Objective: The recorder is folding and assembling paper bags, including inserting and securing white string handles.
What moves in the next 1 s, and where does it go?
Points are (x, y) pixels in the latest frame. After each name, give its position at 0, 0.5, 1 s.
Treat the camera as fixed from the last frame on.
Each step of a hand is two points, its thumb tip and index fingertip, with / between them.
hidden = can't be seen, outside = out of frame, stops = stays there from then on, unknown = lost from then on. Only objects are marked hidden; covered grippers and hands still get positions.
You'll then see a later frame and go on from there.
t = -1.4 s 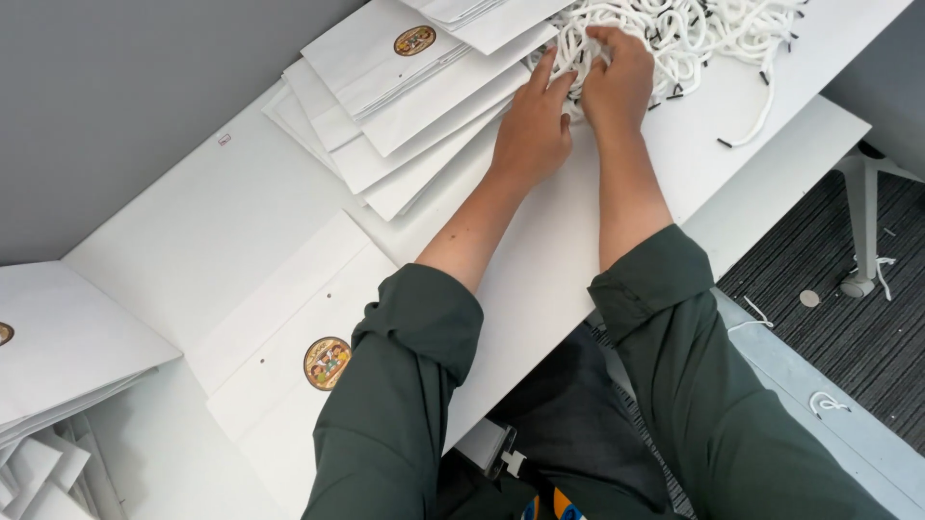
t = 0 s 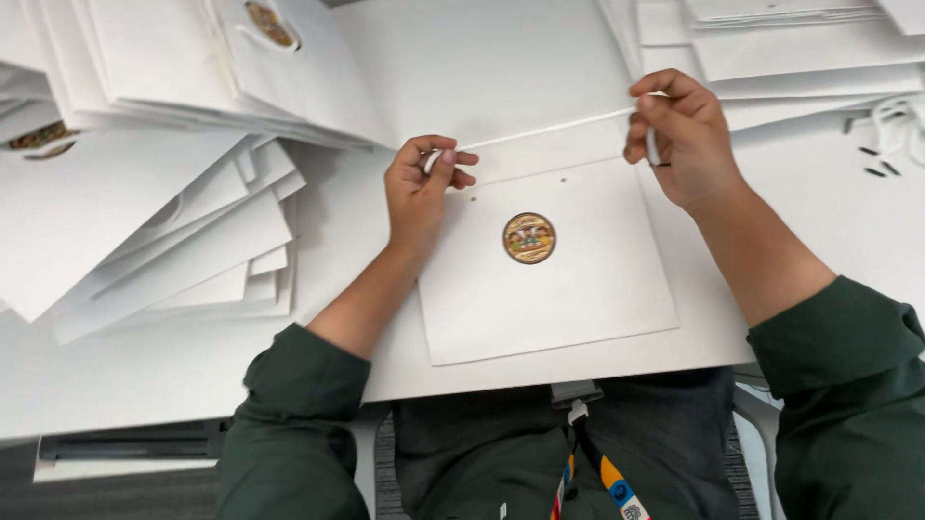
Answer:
white string handle: (546, 129) (526, 132) (552, 125)
left hand: (450, 149)/(454, 145) (447, 175)/(458, 142) (436, 172)/(431, 165)
right hand: (643, 97)/(638, 97) (605, 125)/(589, 92) (666, 90)/(656, 93)

